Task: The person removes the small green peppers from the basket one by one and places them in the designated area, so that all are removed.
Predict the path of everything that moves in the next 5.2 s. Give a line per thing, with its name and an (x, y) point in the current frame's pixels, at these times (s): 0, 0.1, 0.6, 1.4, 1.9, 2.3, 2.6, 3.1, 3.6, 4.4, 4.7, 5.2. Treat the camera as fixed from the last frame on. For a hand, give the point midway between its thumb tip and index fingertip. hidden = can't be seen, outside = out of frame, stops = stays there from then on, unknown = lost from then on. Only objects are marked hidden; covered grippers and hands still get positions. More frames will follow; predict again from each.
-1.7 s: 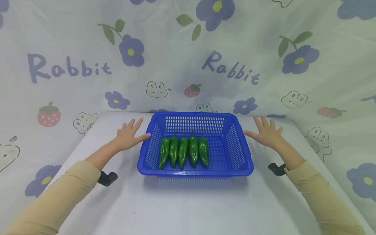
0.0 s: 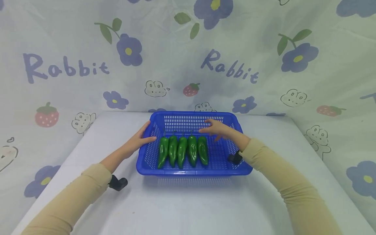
small green pepper: (203, 151) (203, 151) (203, 151) (203, 151) (202, 150) (202, 145) (204, 140) (215, 127) (232, 120) (250, 123) (251, 130) (251, 137)
right hand: (196, 126) (196, 128) (196, 137) (194, 142) (194, 142) (195, 137) (196, 131) (208, 119) (227, 112) (246, 113) (247, 120) (246, 129)

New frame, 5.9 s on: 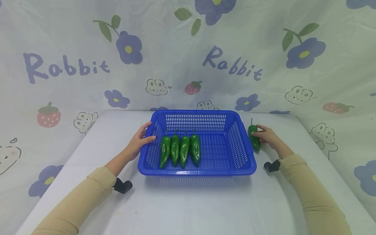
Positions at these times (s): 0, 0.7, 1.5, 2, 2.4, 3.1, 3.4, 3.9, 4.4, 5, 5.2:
right hand: (250, 130) (255, 123) (248, 112) (234, 111) (219, 116) (199, 127) (194, 130) (189, 132) (187, 137) (185, 140) (185, 141)

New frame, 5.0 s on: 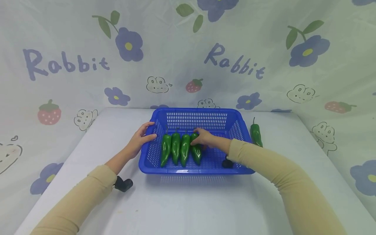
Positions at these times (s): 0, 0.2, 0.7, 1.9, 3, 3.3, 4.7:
small green pepper: (196, 148) (197, 148) (199, 146) (207, 135) (238, 122) (247, 124) (267, 131)
right hand: (186, 139) (186, 139) (188, 136) (198, 123) (231, 109) (241, 110) (264, 119)

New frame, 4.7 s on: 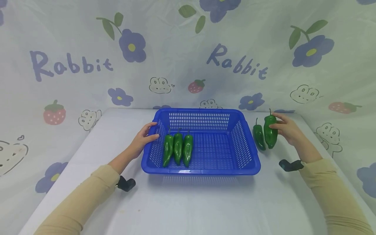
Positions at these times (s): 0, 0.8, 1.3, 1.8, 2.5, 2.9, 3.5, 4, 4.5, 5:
right hand: (266, 120) (266, 125) (265, 127) (264, 127) (267, 121) (266, 111) (256, 98) (234, 100) (213, 105) (196, 117)

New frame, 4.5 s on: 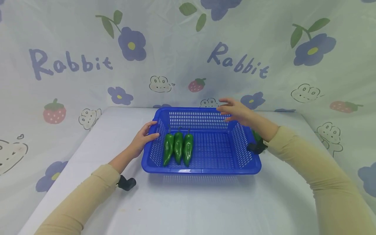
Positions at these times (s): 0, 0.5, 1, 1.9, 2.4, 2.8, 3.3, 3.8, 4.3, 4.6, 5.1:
small green pepper: (188, 149) (188, 149) (188, 149) (188, 149) (187, 150) (189, 149) (192, 146) (198, 138) (209, 129) (221, 128) (247, 129)
right hand: (213, 104) (196, 116) (186, 130) (182, 138) (180, 140) (181, 140) (185, 135) (190, 127) (203, 116) (215, 114) (243, 115)

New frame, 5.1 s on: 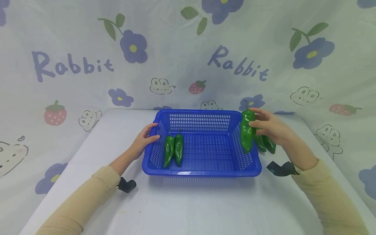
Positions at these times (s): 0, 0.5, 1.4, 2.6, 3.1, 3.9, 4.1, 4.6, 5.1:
small green pepper: (247, 131) (270, 131) (284, 136) (280, 141) stops
right hand: (244, 116) (268, 118) (283, 125) (277, 131) (279, 125) (255, 105) (243, 104) (212, 112) (194, 122)

